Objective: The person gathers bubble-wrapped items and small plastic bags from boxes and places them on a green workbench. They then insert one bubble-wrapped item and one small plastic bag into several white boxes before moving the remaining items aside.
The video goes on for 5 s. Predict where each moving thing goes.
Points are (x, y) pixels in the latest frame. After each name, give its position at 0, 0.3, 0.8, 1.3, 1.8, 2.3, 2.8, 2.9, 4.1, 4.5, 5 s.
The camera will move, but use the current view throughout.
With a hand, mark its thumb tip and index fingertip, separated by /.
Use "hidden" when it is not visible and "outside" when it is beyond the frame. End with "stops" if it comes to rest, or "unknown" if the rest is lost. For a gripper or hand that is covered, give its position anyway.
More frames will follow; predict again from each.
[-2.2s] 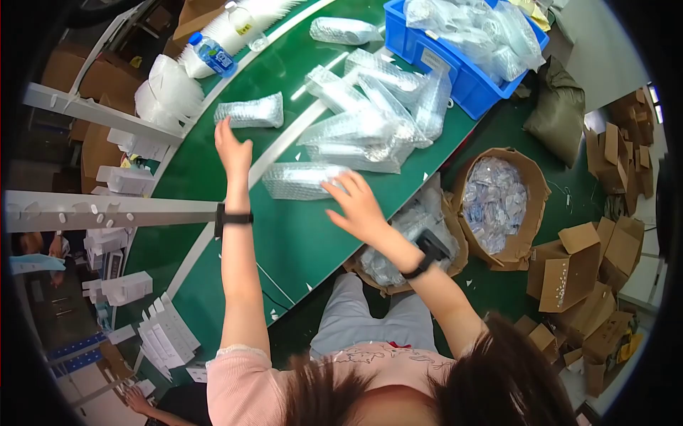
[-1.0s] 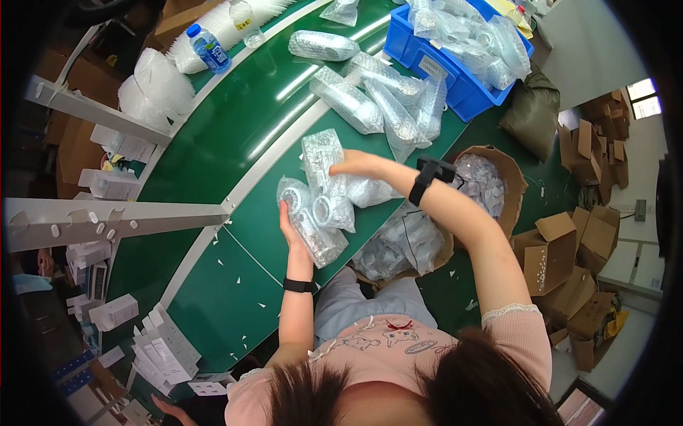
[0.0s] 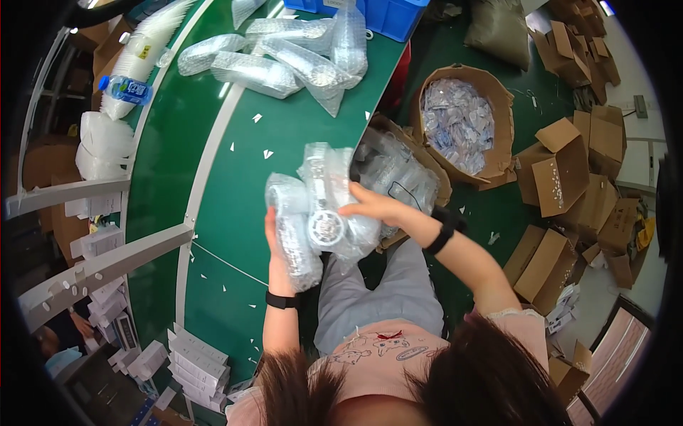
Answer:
bunch of bubble-wrapped items: (320, 213) (393, 213) (395, 183) (380, 175) stops
bunch of small plastic bags: (458, 120) (458, 120) (458, 120) (458, 120) (453, 116) (452, 113) (451, 110) (451, 109) (513, 91) (464, 109) (200, 310)
left hand: (269, 207)/(299, 191) (368, 193)/(383, 195) (381, 184)/(367, 178) (441, 123)/(432, 120) (426, 106)/(410, 102) (438, 105)/(428, 104) (448, 105)/(443, 107) (450, 105)/(447, 107) (523, 92)/(509, 83) (481, 136)/(442, 102) (193, 324)/(183, 305)
right hand: (342, 213)/(337, 182) (407, 214)/(402, 194) (413, 194)/(417, 183) (481, 136)/(488, 134) (479, 113)/(488, 110) (474, 112)/(474, 108) (463, 107)/(461, 106) (463, 108)/(461, 107) (527, 100)/(508, 92) (496, 135)/(449, 115) (199, 293)/(193, 297)

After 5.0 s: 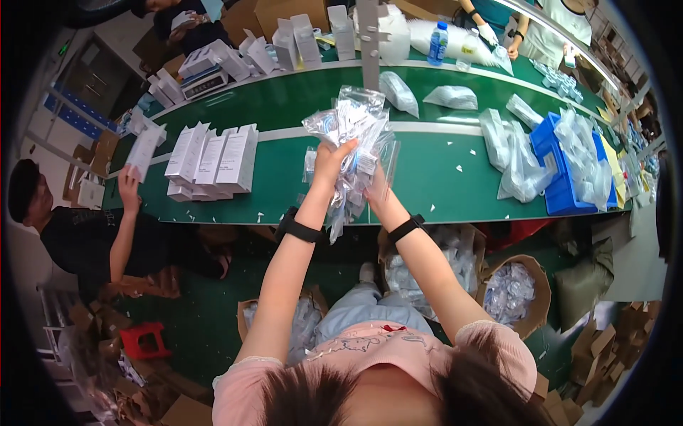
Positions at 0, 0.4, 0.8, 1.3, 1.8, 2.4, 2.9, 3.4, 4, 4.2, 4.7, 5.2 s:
bunch of small plastic bags: (355, 147) (351, 165) (351, 169) (333, 167) stops
white product box: (237, 160) (237, 160) (237, 160) (253, 139) (273, 117) (283, 119) (267, 128) (264, 139) stops
bubble-wrapped item: (398, 94) (398, 94) (398, 94) (398, 94) (398, 94) (325, 74) (255, 105) (269, 152) (267, 146) (268, 155) (268, 145) (264, 145)
bubble-wrapped item: (451, 98) (451, 98) (451, 98) (451, 98) (451, 98) (451, 98) (451, 98) (451, 98) (403, 106) (396, 108) (331, 104) (438, 168)
left hand: (358, 140)/(353, 130) (348, 153)/(334, 139) (322, 162)/(307, 131) (261, 164)/(252, 133) (277, 130)/(263, 109) (290, 140)/(273, 118) (282, 143)/(257, 133) (278, 157)/(260, 144) (278, 158)/(256, 140) (279, 162)/(256, 143) stops
right hand: (371, 144)/(353, 139) (370, 147)/(366, 142) (399, 160)/(398, 144) (360, 139)/(368, 118) (303, 99)/(308, 79) (327, 76)/(326, 60) (265, 110)/(263, 97) (354, 97)/(356, 87) (379, 81)/(392, 80) (373, 92)/(388, 90) (333, 100)/(335, 95) (435, 167)/(436, 162)

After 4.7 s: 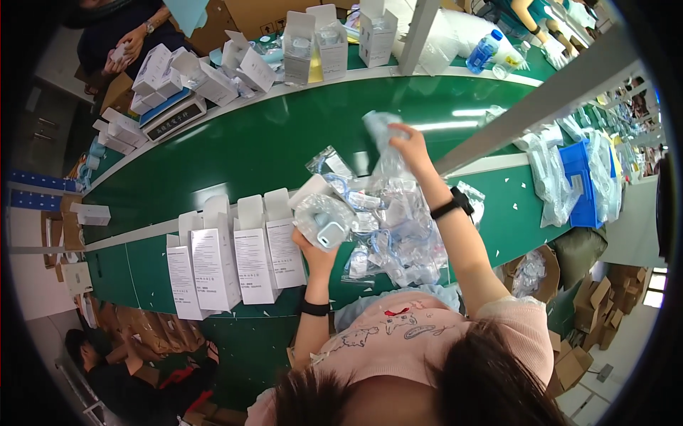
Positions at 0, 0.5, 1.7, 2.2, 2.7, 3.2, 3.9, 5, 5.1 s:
white product box: (315, 202) (315, 207) (332, 218) (335, 236) (347, 241) (350, 235) (344, 230) (252, 157) (252, 157)
white product box: (285, 247) (285, 247) (285, 247) (285, 247) (285, 247) (285, 247) (285, 247) (337, 238) (336, 236)
bubble-wrapped item: (323, 220) (317, 221) (334, 218) (342, 230) (347, 233) hidden hidden hidden hidden
bubble-wrapped item: (386, 144) (502, 212) (491, 209) stops
bubble-wrapped item: hidden (484, 171) (484, 171) (484, 171) (484, 171) (484, 171) (484, 171) (421, 135) (419, 135)
small plastic bag: hidden hidden hidden hidden (368, 204) (370, 247) (352, 245) (244, 155) (244, 155)
left hand: (341, 234)/(304, 221) (339, 235)/(302, 219) (354, 234)/(318, 213) (350, 241)/(316, 229) (353, 240)/(347, 231) (335, 217)/(327, 219) (332, 215)/(325, 218) (340, 226)/(313, 202) (341, 227)/(315, 201)
right hand: (394, 143)/(392, 131) (503, 215)/(501, 206) (368, 234)/(356, 213) (358, 225)/(350, 208) (372, 194)/(368, 182) (362, 227)/(365, 207) (361, 243)/(347, 229) (406, 142)/(408, 110) (404, 144)/(404, 113)

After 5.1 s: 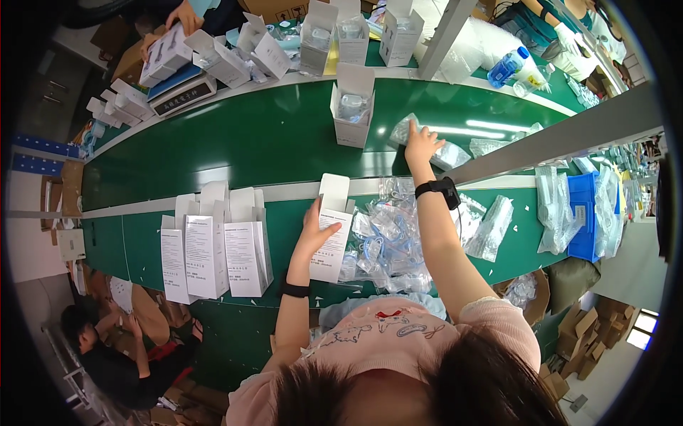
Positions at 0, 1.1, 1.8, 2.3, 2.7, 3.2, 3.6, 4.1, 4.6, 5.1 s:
white product box: (332, 234) (332, 227) (325, 235) (320, 233) (308, 237) (312, 239) (321, 115) (229, 123) stops
white product box: (245, 253) (245, 253) (245, 253) (245, 253) (245, 253) (245, 252) (288, 237) (326, 251) (328, 211) (316, 220)
bubble-wrapped item: (429, 144) (344, 269) (327, 276) hidden hidden hidden hidden hidden hidden hidden
bubble-wrapped item: (493, 149) (493, 149) (493, 149) (493, 149) (493, 149) (493, 149) (493, 149) (408, 153) (407, 149) (321, 230)
small plastic bag: hidden hidden (349, 329) (320, 285) (309, 271) (308, 250) (319, 110) (305, 102) stops
left hand: (338, 226)/(315, 197) (344, 239)/(312, 226) (313, 223)/(307, 222) (314, 219)/(308, 217) (307, 220)/(299, 221) (271, 237)/(248, 223) (300, 258)/(293, 228) (332, 240)/(316, 211) (341, 225)/(314, 199) (339, 237)/(303, 231)
right hand: (412, 149)/(416, 118) (391, 176)/(390, 157) (370, 205)/(374, 197) (341, 237)/(332, 229) (337, 244)/(332, 234) (337, 246)/(328, 216) (339, 140)/(351, 97) (400, 164)/(384, 132) (408, 149)/(453, 119) (335, 218)/(329, 194)

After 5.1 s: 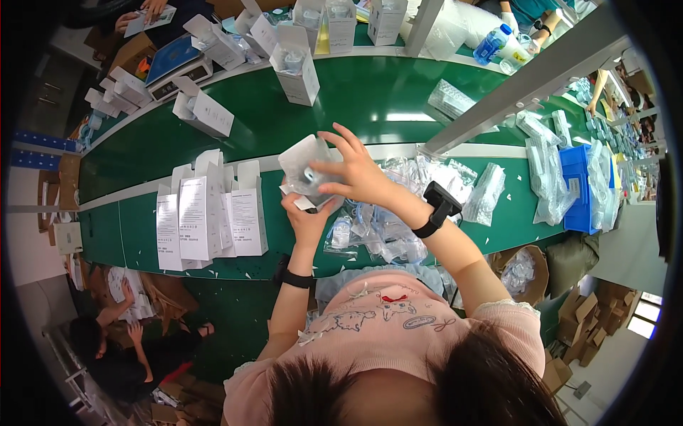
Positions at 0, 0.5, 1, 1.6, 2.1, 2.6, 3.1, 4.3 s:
white product box: (309, 178) (302, 199) (305, 193) (313, 141) (259, 82) stops
white product box: (246, 216) (246, 216) (246, 216) (260, 204) (311, 215) (321, 156) (315, 163) (315, 184)
bubble-wrapped item: (314, 176) (308, 204) hidden hidden hidden hidden hidden hidden
bubble-wrapped item: (455, 102) (455, 102) (455, 102) (455, 102) (455, 102) (395, 86) (327, 171) hidden
small plastic bag: hidden (356, 198) (309, 203) (318, 139) (315, 63) stops
left hand: (333, 200)/(297, 193) (315, 206)/(291, 194) (303, 193)/(295, 191) (277, 232)/(267, 203) (320, 208)/(298, 177) (331, 181)/(307, 151) (332, 191)/(299, 179) (310, 182)/(302, 184)
right hand: (328, 174)/(322, 149) (359, 191)/(348, 175) (326, 213)/(319, 201) (327, 178)/(340, 120) (383, 107)/(379, 71) (403, 90)/(436, 65) (342, 161)/(346, 137) (322, 196)/(323, 187)

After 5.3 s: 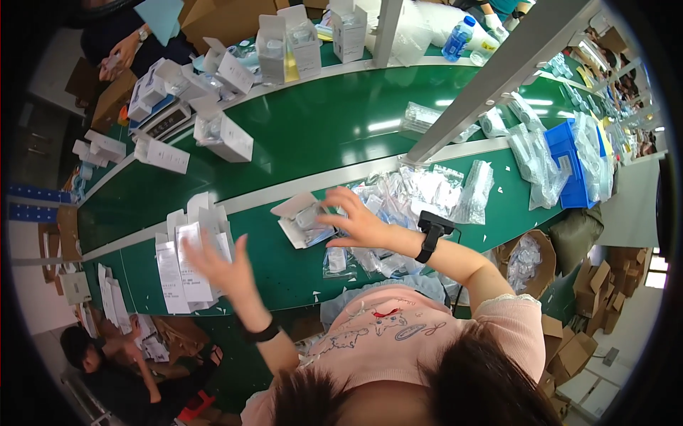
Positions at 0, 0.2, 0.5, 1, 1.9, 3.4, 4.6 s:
white product box: (304, 220) (303, 224) (322, 127) (290, 98) stops
white product box: (195, 259) (192, 264) (254, 226) (310, 244) (302, 202) (296, 220) (305, 108)
white product box: hidden hidden (202, 257) (202, 257) (202, 257) (202, 257) (297, 252)
bubble-wrapped item: (432, 121) (432, 121) (432, 121) (432, 121) (327, 147) (295, 232) hidden
small plastic bag: (311, 219) (306, 226) (322, 137) (314, 102) hidden hidden hidden
small plastic bag: hidden hidden hidden hidden hidden (302, 229) (308, 105)
left hand: (239, 238)/(210, 227) (217, 271)/(188, 241) (269, 257)/(246, 231) (316, 235)/(295, 204) (324, 215)/(289, 207) (283, 225)/(280, 227) (304, 242)/(282, 215)
right hand: (329, 245)/(316, 216) (325, 246)/(308, 198) (325, 166)/(340, 108) (381, 123)/(377, 94) (339, 149)/(366, 114) (312, 253)/(306, 238) (364, 119)/(367, 83)

